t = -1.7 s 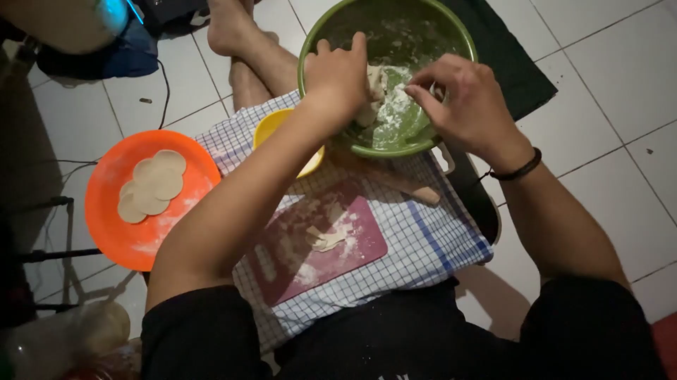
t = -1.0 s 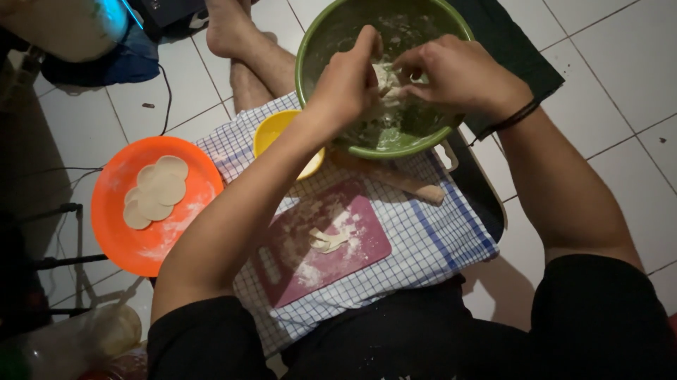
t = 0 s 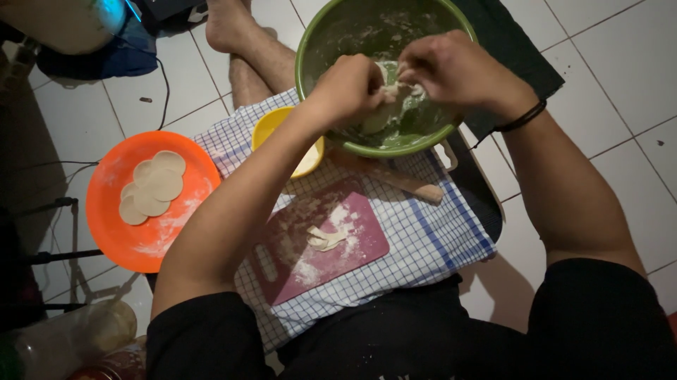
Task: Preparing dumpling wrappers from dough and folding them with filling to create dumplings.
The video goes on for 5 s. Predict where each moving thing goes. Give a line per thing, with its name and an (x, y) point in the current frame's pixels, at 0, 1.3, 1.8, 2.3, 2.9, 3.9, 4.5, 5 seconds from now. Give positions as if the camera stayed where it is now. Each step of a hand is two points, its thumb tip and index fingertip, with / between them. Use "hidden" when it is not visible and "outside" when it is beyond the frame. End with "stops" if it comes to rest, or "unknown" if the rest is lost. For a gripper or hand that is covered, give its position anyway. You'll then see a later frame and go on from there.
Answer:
green plastic mixing bowl: (386, 70) (386, 70) (386, 70) (386, 70) (386, 70) (386, 70) (386, 70) (390, 91)
large lump of dough: (381, 97) (379, 95) (381, 104) (369, 104) (367, 105) (354, 117) stops
left hand: (382, 99)/(375, 93) (404, 102)/(395, 86) (390, 97)/(385, 98) (371, 106)/(348, 90) (350, 101)/(342, 90) (377, 80)/(380, 69) (346, 76)/(345, 78) (339, 91)/(337, 77)
right hand: (415, 77)/(402, 68) (404, 88)/(398, 78) (407, 91)/(395, 81) (417, 84)/(403, 76) (408, 81)/(400, 72) (378, 84)/(389, 71) (410, 85)/(409, 70) (380, 64)/(381, 63)

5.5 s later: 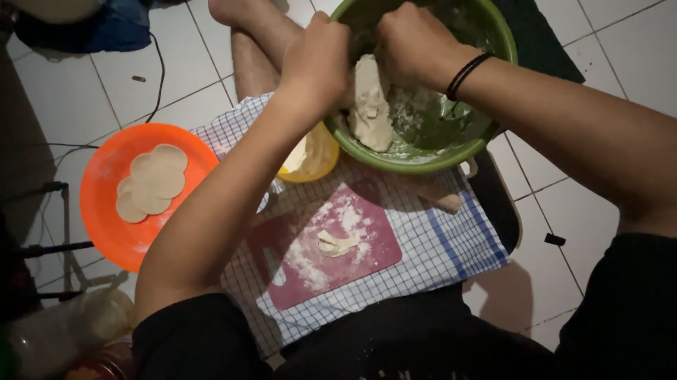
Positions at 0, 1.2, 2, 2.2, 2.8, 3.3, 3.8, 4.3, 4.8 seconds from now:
green plastic mixing bowl: (420, 81) (420, 77) (423, 77) (425, 77) (420, 79) (416, 123) stops
large lump of dough: (370, 103) (371, 104) (373, 107) (372, 108) (367, 129) stops
small piece of dough: hidden hidden hidden hidden (381, 37) (377, 80) (344, 243) (323, 251) (322, 259)
left hand: (342, 67)/(338, 50) (339, 63)/(343, 56) (342, 67)/(346, 56) (345, 63)/(351, 50) (358, 65)/(355, 28) (387, 103)/(374, 65) (339, 264)/(336, 248) (320, 261)/(315, 250) (329, 268)/(320, 252)
right hand: (388, 55)/(391, 50) (372, 57)/(379, 59) (374, 59)/(384, 58) (367, 53)/(373, 53) (374, 32)/(374, 20) (385, 76)/(379, 79) (349, 238)/(349, 226) (324, 254)/(324, 243) (318, 262)/(323, 254)

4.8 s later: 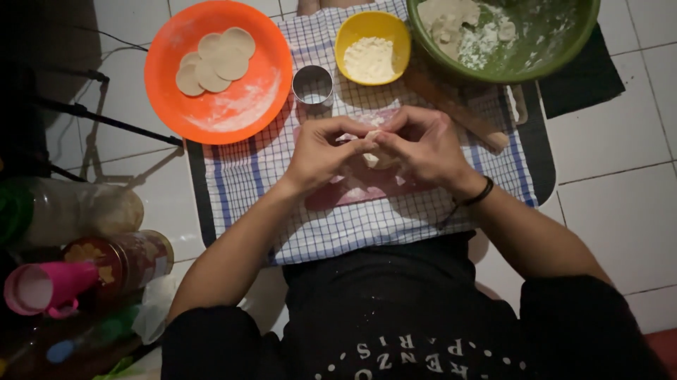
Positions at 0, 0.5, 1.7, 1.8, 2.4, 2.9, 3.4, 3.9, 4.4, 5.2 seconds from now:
small piece of dough: (373, 137) (370, 121) (375, 125) (375, 126) (373, 124) (370, 120) (374, 130) (373, 145) (370, 148) (370, 151)
left hand: (378, 148)/(373, 129) (366, 119)/(362, 109) (375, 129)/(369, 114) (375, 133)/(371, 117) (366, 130)/(368, 120) (356, 116)/(360, 114) (371, 134)/(367, 124) (362, 146)/(367, 134) (370, 152)/(366, 139) (369, 156)/(367, 151)
right hand: (369, 138)/(376, 132) (384, 113)/(372, 110) (378, 122)/(379, 125) (375, 126)/(377, 128) (376, 127)/(376, 129) (372, 136)/(375, 106) (377, 133)/(376, 126) (389, 145)/(380, 140) (378, 170)/(372, 158) (372, 181)/(367, 157)

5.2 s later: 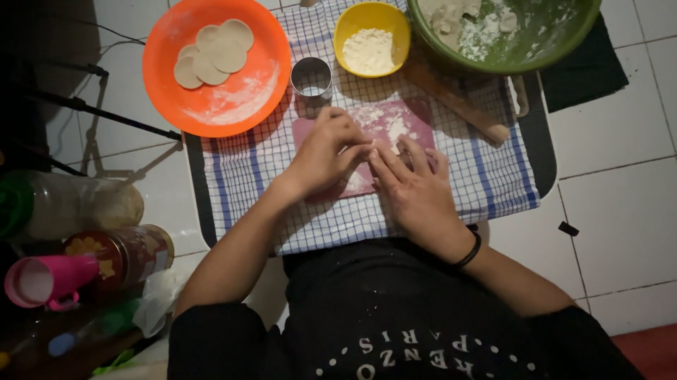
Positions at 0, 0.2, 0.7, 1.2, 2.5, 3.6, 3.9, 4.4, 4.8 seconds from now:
small piece of dough: (372, 148) (373, 148) (378, 149) (372, 153) (379, 125) (381, 107) (377, 97) (384, 98) (380, 104)
left hand: (371, 152)/(369, 147) (373, 151)/(368, 148) (374, 156)/(366, 143) (375, 163)/(372, 143) (373, 136)/(379, 119) (371, 117)/(377, 96) (367, 104)/(374, 91) (378, 104)/(381, 91) (372, 111)/(378, 96)
right hand: (374, 178)/(369, 153) (375, 179)/(371, 155) (401, 160)/(400, 144) (427, 132)/(418, 145) outside outside outside outside (526, 4)/outside

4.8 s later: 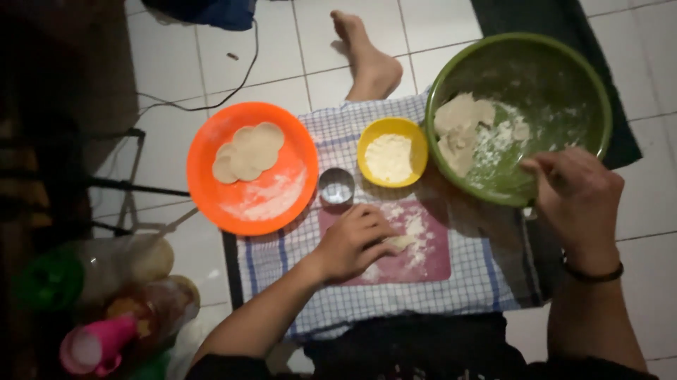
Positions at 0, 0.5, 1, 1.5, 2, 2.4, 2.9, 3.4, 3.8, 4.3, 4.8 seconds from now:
small piece of dough: (400, 243) (406, 246) (395, 245) (401, 246) (408, 250) (402, 251) (398, 262) (400, 248) (395, 251) (398, 255) (399, 248)
left hand: (392, 249)/(398, 235) (398, 255)/(412, 232) (397, 253)/(402, 244) (401, 256)/(400, 241) (397, 252)/(402, 241) (403, 262)/(404, 235) (404, 270)/(405, 241) (400, 253)/(400, 239) (398, 250)/(393, 240) (401, 259)/(394, 251) (399, 250)/(394, 241)
right hand: (533, 166)/(538, 163) (540, 166)/(537, 152) (443, 249)/(447, 230) (409, 254)/(412, 246) (417, 251)/(421, 234) (407, 250)/(406, 244) (405, 252)/(400, 253) (409, 257)/(411, 234) (386, 262)/(397, 239) (395, 255)/(402, 253) (398, 252)/(401, 242)

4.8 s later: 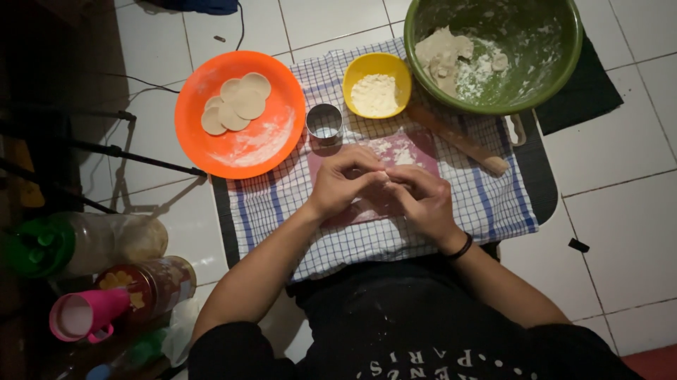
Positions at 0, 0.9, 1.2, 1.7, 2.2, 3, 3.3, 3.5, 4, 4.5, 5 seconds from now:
small piece of dough: (385, 177) (387, 183) (391, 172) (388, 171) (355, 152) (352, 150) (351, 148) (348, 150) (349, 154) (356, 153) (356, 155)
left hand: (385, 180)/(380, 171) (381, 185)/(381, 179) (385, 173)/(382, 169) (382, 179)/(385, 153) (365, 163)/(359, 134) (356, 160)/(356, 135) (352, 158)/(352, 137) (350, 157)/(352, 140) (339, 153)/(355, 148) (348, 150)/(362, 150) (347, 154)/(361, 152)
right hand: (385, 183)/(387, 171) (397, 181)/(398, 180) (380, 187)/(393, 162) (392, 175)/(394, 167) (427, 159)/(420, 150) (372, 226)/(391, 174) (341, 258)/(332, 209) (353, 224)/(365, 175) (377, 183)/(376, 170) (421, 100)/(431, 80) (450, 97)/(455, 95)

